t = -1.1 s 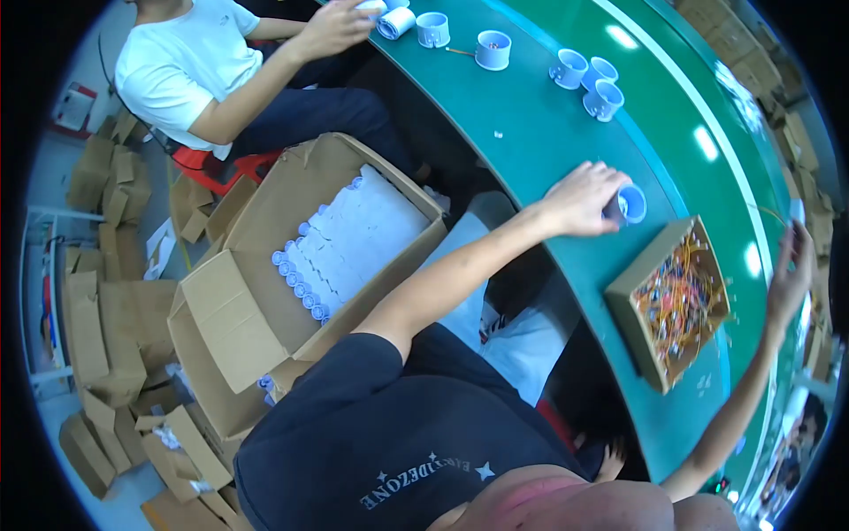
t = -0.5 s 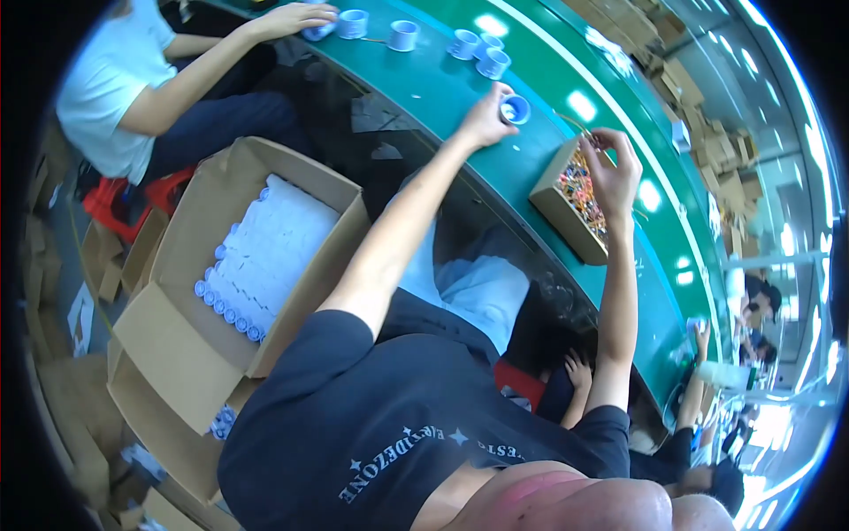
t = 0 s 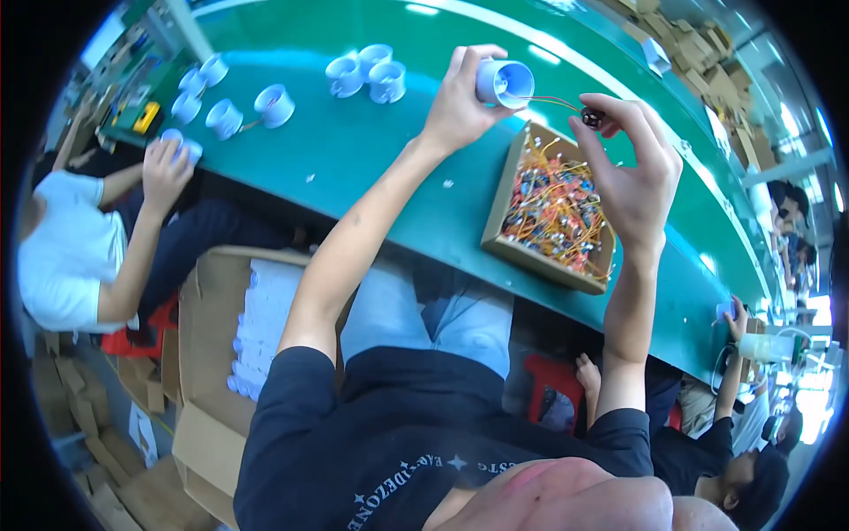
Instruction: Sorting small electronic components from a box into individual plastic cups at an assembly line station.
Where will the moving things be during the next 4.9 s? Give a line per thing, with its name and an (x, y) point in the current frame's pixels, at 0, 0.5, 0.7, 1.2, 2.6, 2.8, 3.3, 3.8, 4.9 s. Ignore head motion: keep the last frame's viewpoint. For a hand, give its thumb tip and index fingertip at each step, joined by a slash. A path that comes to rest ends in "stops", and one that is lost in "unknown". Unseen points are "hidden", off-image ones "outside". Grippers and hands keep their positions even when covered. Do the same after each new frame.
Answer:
light blue plastic cup: (505, 84) (544, 82) (520, 75) (542, 79) (545, 94) (537, 98) (506, 105) (500, 91) (528, 109)
small round electronic component with orange wire: (592, 118) (634, 107) (610, 97) (590, 97) (574, 97) (567, 102) hidden hidden (545, 103)
left hand: (524, 108)/(501, 62) (531, 75)/(544, 76) (498, 55)/(531, 64) (523, 61)/(541, 57) (517, 58)/(566, 71) (516, 58)/(563, 69) (503, 69)/(540, 88) (491, 60)/(526, 77) (508, 62)/(557, 92)
right hand: (585, 125)/(593, 107) (618, 108)/(626, 92) (599, 102)/(608, 86) (582, 101)/(591, 91) (566, 104)/(580, 84) (570, 110)/(580, 86) (549, 131)/(547, 118) (549, 128)/(552, 121) (555, 121)/(556, 102)

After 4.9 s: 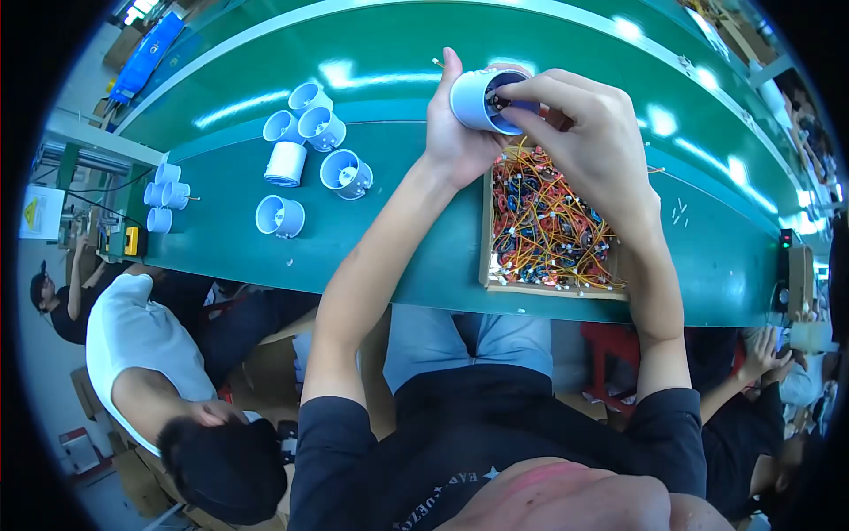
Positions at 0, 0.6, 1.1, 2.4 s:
light blue plastic cup: (486, 102) (472, 107) (488, 100) (464, 221)
left hand: (436, 53)/(512, 68) (435, 56)/(499, 80) (432, 49)/(499, 65) (446, 235)/(411, 146)
right hand: (520, 118)/(511, 93) (516, 123)/(507, 96) (505, 128)/(499, 62) (494, 228)/(431, 222)

